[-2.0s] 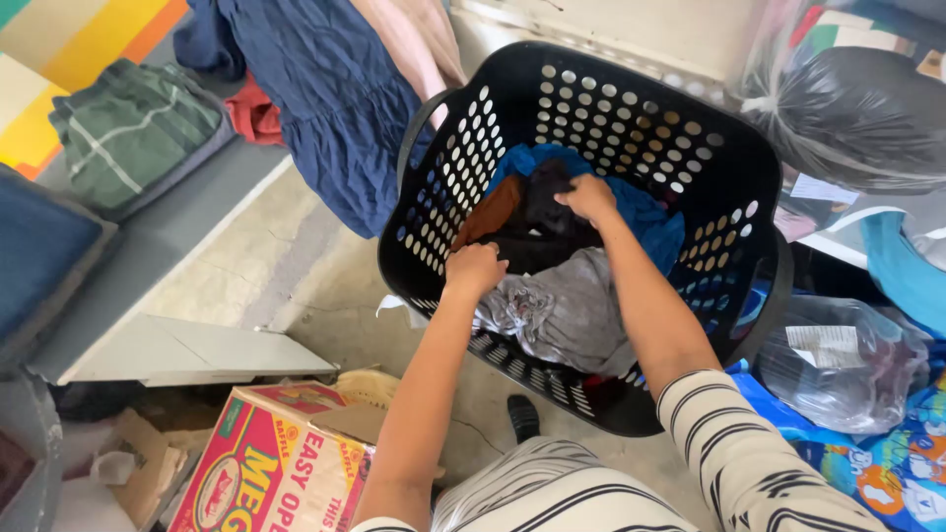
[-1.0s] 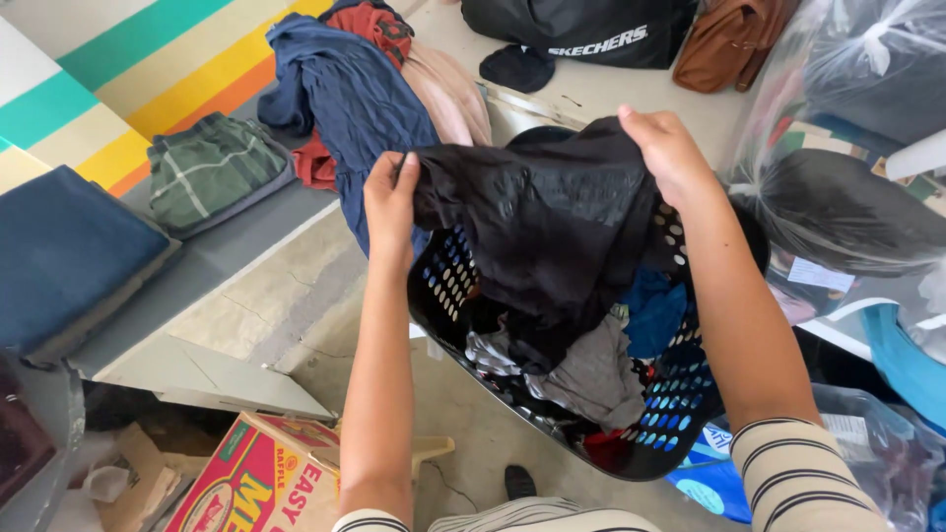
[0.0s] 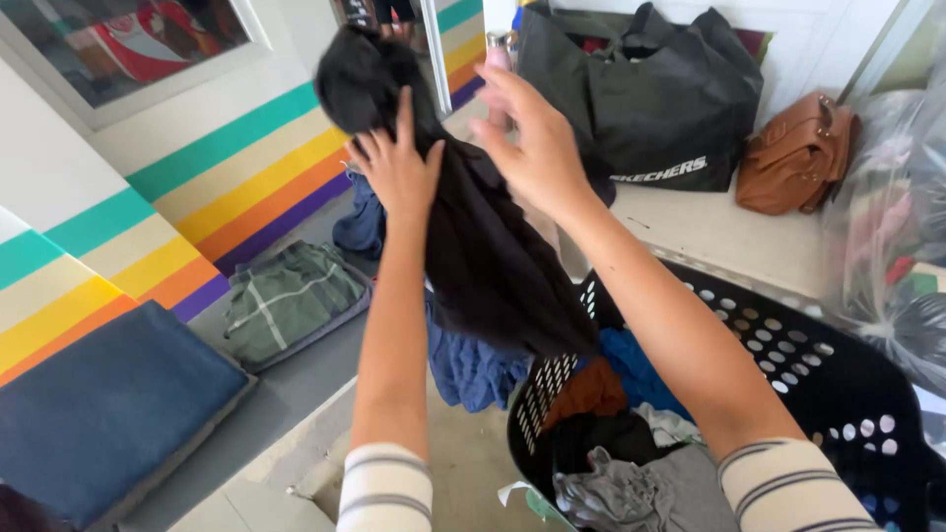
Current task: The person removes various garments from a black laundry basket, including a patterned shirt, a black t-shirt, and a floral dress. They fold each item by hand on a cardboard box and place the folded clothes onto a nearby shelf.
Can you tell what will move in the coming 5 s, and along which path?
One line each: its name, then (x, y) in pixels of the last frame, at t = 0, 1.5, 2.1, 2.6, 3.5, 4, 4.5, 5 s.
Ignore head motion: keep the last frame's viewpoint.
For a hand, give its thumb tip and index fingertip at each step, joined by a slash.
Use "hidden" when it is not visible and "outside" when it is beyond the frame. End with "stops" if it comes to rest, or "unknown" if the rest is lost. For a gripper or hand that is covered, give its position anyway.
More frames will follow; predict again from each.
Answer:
black t-shirt: (476, 229) (448, 251) stops
green, white and red patterned shirt: (668, 426) (703, 393) (692, 401) (683, 315) outside outside outside outside
left hand: (445, 143)/(403, 92) (661, 332)/(683, 326) (714, 342)/(645, 290) (622, 300)/(609, 290) outside outside outside outside
right hand: (474, 122)/(479, 68) (758, 281)/(763, 284) (714, 337)/(709, 323) (770, 262)/(767, 231) outside outside outside outside

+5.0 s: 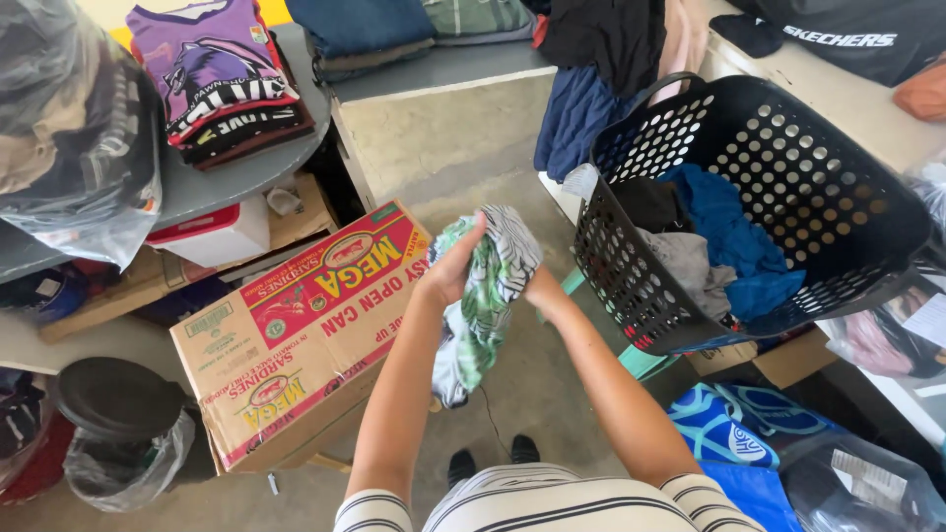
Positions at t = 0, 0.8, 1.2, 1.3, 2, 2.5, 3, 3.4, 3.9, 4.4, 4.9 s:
green, white and red patterned shirt: (480, 293) (483, 283) (490, 329) (469, 318) (477, 323) (493, 273) (480, 269) (525, 254) (553, 152) (514, 196) (592, 35)
left hand: (483, 211)/(510, 235) (419, 295)/(426, 279) (464, 268)/(474, 270) (444, 274)/(448, 268) (457, 259)/(457, 273) (432, 252)/(427, 250) (309, 289)/(306, 287) (348, 301)/(324, 275) (558, 204)/(540, 175) (530, 81)/(520, 78) outside
right hand: (494, 279)/(487, 274) (526, 206)/(511, 199) (490, 304)/(487, 300) (516, 285)/(516, 296) (495, 308)/(487, 307) (559, 204)/(567, 219) (668, 154)/(665, 171) (605, 127)/(604, 121) (562, 34)/(543, 24) (645, 143)/(639, 141) (669, 87)/(666, 85)

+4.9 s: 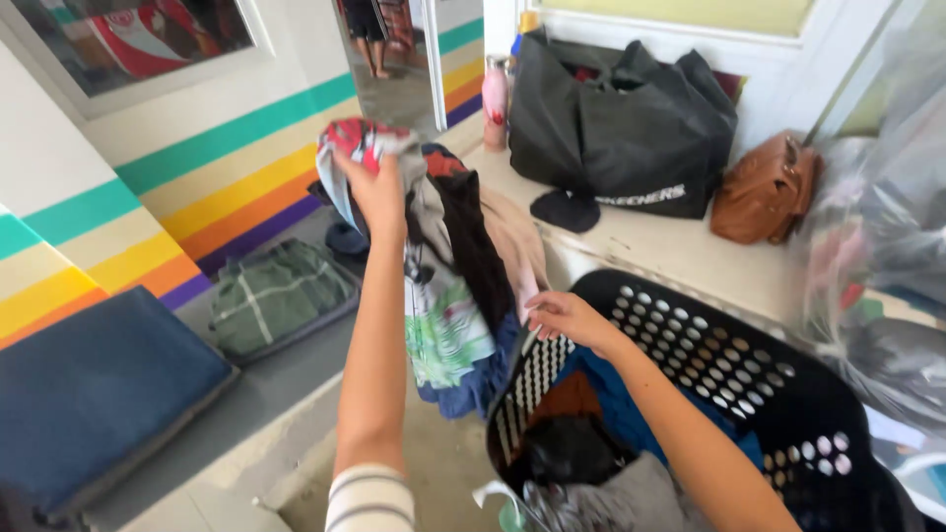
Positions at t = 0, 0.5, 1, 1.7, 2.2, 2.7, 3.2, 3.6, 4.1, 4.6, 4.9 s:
black shorts: (569, 448) (569, 448) (581, 450) (727, 383) (802, 419) outside outside outside outside outside outside
grey floral garment: (621, 502) (621, 502) (621, 502) (779, 459) outside stops
left hand: (393, 160)/(338, 151) (453, 210)/(431, 191) (524, 238)/(500, 211) (670, 346)/(666, 329) (613, 268)/(650, 259) outside outside outside outside outside outside
right hand: (531, 315)/(525, 306) (526, 261)/(525, 245) (632, 473)/(633, 473) (783, 286)/(778, 284) (723, 459)/(709, 395) outside outside outside outside outside outside

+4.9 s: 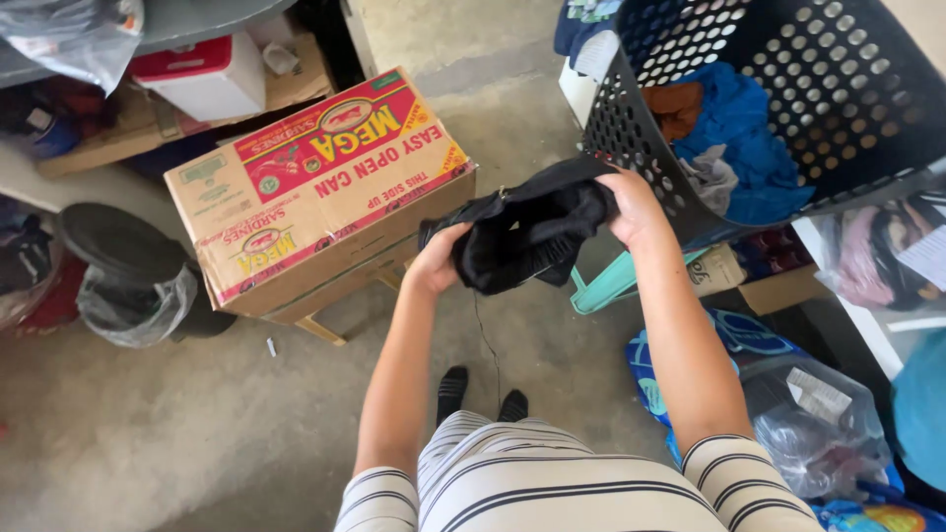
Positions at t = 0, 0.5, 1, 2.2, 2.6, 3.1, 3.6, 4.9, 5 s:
black shorts: (525, 229) (447, 259) (398, 234) (470, 213) (470, 221) (485, 199) (477, 235) (438, 215) (429, 229)
left hand: (477, 220)/(483, 224) (406, 216)/(460, 213) (396, 262)/(390, 243) (421, 227)/(433, 217) (458, 285)/(444, 266) (408, 225)/(388, 222) (383, 237)/(379, 239) (407, 223)/(332, 127) (390, 201)/(352, 133)
right hand: (584, 172)/(582, 165) (440, 252)/(441, 255) (418, 193)/(390, 202) (517, 171)/(518, 165) (551, 166)/(556, 161) (556, 183)/(572, 177) (567, 191)/(561, 177) (462, 192)/(459, 163) (447, 181)/(439, 144)

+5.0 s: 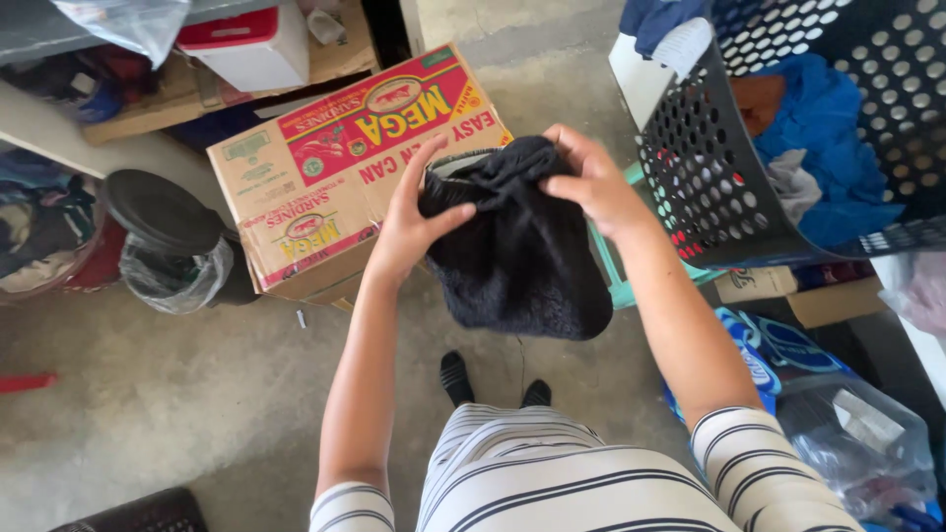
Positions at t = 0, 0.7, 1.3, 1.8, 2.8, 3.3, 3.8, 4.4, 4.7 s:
black shorts: (514, 244) (376, 109) (382, 161) (400, 166) outside outside outside outside outside
left hand: (478, 213)/(442, 136) (381, 205)/(374, 165) (343, 132)/(310, 131) (371, 153)/(350, 164) outside outside outside outside outside
right hand: (536, 192)/(532, 152) (461, 185)/(442, 153) (416, 128)/(439, 104) (422, 155)/(447, 141) outside outside outside outside outside

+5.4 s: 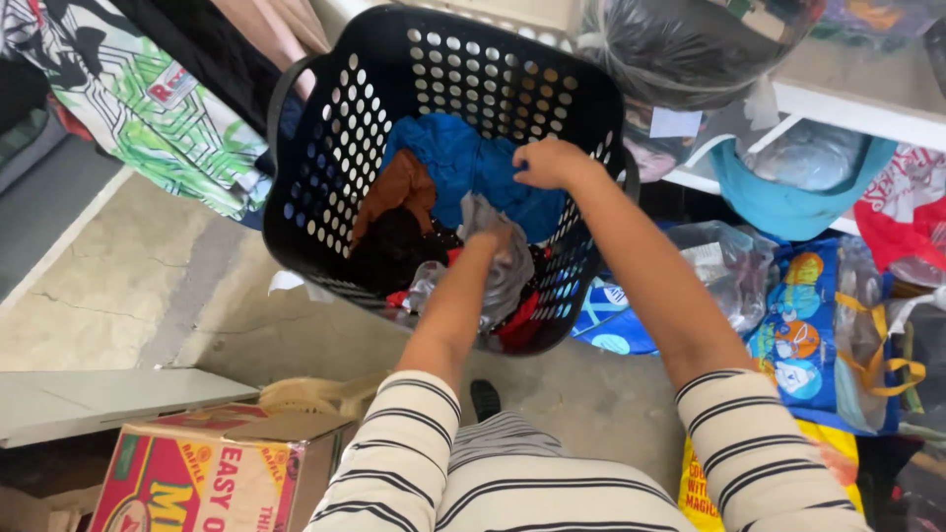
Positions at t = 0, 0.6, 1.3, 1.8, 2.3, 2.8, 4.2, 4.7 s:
grey floral garment: (488, 263) (563, 158) (515, 171) (492, 190) (534, 251) (499, 245) (462, 242) (473, 233)
left hand: (507, 263)/(506, 223) (498, 36)/(500, 41) (436, 103)/(439, 116) (442, 90)/(446, 93) (522, 165)/(515, 161) (507, 166)/(509, 155) (499, 160)/(495, 146) (511, 182)/(502, 173)
right hand: (512, 176)/(515, 167) (531, 166)/(517, 146) (561, 101)/(557, 110) (517, 178)/(536, 98) (524, 142)/(522, 138) (539, 142)/(533, 122) (510, 152)/(508, 154) (522, 137)/(511, 140)

